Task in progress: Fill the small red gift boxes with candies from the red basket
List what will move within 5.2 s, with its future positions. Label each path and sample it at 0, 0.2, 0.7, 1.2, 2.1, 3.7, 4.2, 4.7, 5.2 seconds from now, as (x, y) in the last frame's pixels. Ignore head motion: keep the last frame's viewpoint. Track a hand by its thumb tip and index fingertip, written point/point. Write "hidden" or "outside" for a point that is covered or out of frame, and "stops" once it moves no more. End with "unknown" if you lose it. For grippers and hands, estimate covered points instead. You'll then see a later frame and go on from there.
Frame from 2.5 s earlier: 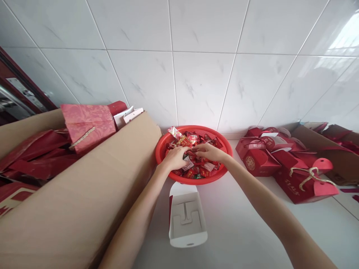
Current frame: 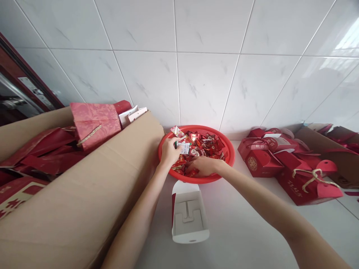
small green candy: (206, 172) (206, 172) (206, 172) (203, 164) (355, 235) hidden hidden hidden hidden
white candy packet with green edge: (183, 148) (184, 149) (184, 149) (184, 150) (193, 165) (193, 165) (193, 165) (193, 165) hidden
left hand: (179, 146)/(182, 139) (179, 146)/(182, 140) (179, 146)/(182, 140) (180, 147)/(182, 141) (189, 151)/(193, 146) (189, 159)/(194, 154) (189, 158)/(195, 155) stops
right hand: (196, 175)/(187, 177) (205, 169)/(205, 173) (214, 161)/(216, 166) (205, 168)/(204, 165) (345, 229)/(354, 237) (213, 169)/(199, 164) (216, 159)/(209, 160) (213, 169)/(205, 163) (204, 155)/(203, 157)

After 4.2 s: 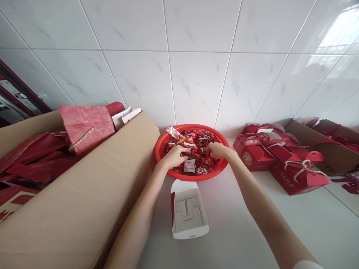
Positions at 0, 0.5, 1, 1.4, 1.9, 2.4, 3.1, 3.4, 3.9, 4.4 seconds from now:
right hand: (212, 156)/(206, 158) (210, 166)/(202, 161) (200, 154)/(200, 155) (203, 159)/(196, 158) (215, 158)/(207, 159) (216, 163)/(208, 163) (213, 164)/(208, 165) (211, 159)/(207, 159) (215, 167)/(212, 172) (203, 171)/(204, 169)

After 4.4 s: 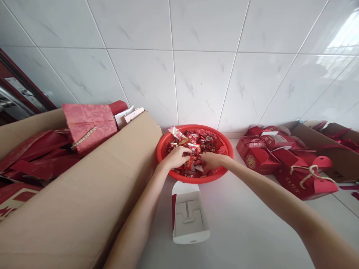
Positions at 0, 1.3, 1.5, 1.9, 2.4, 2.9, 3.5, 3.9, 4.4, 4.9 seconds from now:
white candy packet with green edge: hidden hidden hidden hidden (189, 151) (177, 144) stops
handful of red and white wrapped candies: hidden (205, 134) (209, 135) (211, 137) stops
left hand: (188, 156)/(193, 153) (190, 152)/(189, 150) (191, 169)/(190, 161) (192, 168)/(190, 167) (182, 145)/(182, 144) (187, 147)/(191, 146) (187, 172)/(195, 165) (193, 154)/(193, 150) (186, 173)/(195, 166) (197, 159)/(194, 153)
right hand: (204, 173)/(206, 170) (201, 134)/(198, 135) (207, 133)/(207, 135) (208, 134)/(207, 136) stops

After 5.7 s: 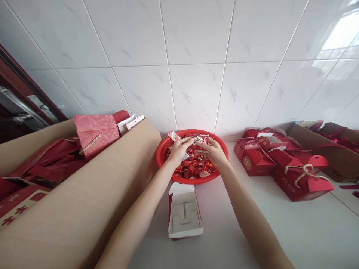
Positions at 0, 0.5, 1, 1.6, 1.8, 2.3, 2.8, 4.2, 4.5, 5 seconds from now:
handful of red and white wrapped candies: (203, 141) (212, 139) (211, 140) (210, 139) (210, 139) (211, 141) (211, 140) (205, 141) stops
left hand: (197, 139)/(196, 139) (194, 153)/(199, 152) (190, 176)/(190, 176) (185, 163)/(187, 160) (194, 165)/(194, 157) (196, 166)/(196, 157) (192, 164)/(197, 157) (189, 144)/(185, 133) (194, 145)/(190, 131) (188, 142)/(191, 138)
right hand: (197, 142)/(198, 140) (207, 135)/(212, 136) (207, 136)/(211, 137) (206, 136)/(209, 137) (205, 137)/(208, 138) (206, 136)/(209, 138) (207, 135)/(209, 137) (200, 141)/(203, 141) (200, 140)/(202, 140) (202, 138)/(205, 139)

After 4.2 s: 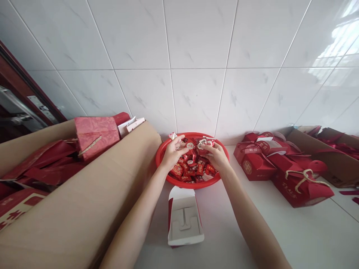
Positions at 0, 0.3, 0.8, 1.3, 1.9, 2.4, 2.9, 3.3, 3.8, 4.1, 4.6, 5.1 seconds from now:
red candy with round emblem: (190, 146) (194, 145) (197, 145) hidden hidden hidden hidden hidden hidden hidden hidden hidden
left hand: (190, 148)/(185, 137) (194, 148)/(191, 134) (189, 145)/(191, 142) (182, 163)/(191, 158) (182, 160)/(186, 159) (184, 157)/(187, 156) (187, 162)/(189, 157) (186, 169)/(186, 160) (186, 169)/(187, 164) (192, 162)/(194, 158) (194, 159)/(196, 153) (188, 151)/(195, 145)
right hand: (201, 144)/(204, 144) (201, 144)/(203, 143) (203, 141)/(206, 142) (204, 141)/(208, 143) stops

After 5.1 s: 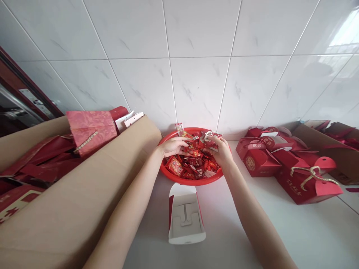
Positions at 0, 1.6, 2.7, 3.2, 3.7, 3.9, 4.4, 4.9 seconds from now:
handful of red and white wrapped candies: (209, 139) (209, 140) (209, 140) (207, 141) (203, 141) (203, 141) (201, 144) (187, 198)
dark and white wrapped candy: hidden hidden hidden (192, 134) (189, 140) (188, 141) hidden hidden
left hand: (189, 147)/(196, 141) (190, 141)/(185, 151) (190, 144)/(190, 143) (188, 145)/(190, 144) (190, 147)/(186, 145) (188, 146)/(184, 137) (189, 148)/(189, 138) (178, 209)/(178, 197)
right hand: (208, 137)/(210, 138) (206, 138)/(208, 140) (206, 138)/(208, 139) (204, 137)/(207, 140) (200, 140)/(202, 140) (201, 139)/(202, 140) (196, 144)/(197, 142) (189, 204)/(181, 192)

